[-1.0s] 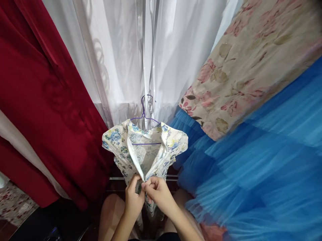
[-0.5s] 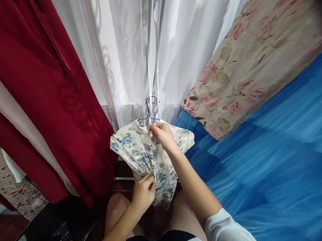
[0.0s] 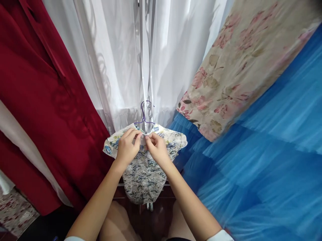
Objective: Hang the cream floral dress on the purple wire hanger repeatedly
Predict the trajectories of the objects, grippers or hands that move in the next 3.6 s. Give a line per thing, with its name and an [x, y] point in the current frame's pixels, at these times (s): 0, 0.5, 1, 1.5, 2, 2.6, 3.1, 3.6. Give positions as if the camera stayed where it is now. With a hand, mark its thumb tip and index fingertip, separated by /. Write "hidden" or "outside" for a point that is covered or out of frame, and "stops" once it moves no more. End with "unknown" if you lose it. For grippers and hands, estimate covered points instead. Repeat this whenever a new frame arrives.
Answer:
cream dress with blue floral print: [145, 161] [150, 164] [165, 200] [173, 173] [161, 170] [170, 167] [151, 163] [148, 166]
left hand: [142, 134]/[144, 134] [112, 146]/[113, 149] [173, 170]/[174, 173] [153, 175]/[153, 179] [119, 158]/[122, 158] [153, 169]/[155, 168] [110, 138]/[114, 135] [125, 123]/[126, 122]
right hand: [146, 138]/[147, 142] [150, 161]/[152, 165] [167, 186]/[164, 184] [181, 131]/[183, 134] [168, 133]/[161, 129] [165, 134]/[159, 131] [163, 134]/[160, 133] unknown

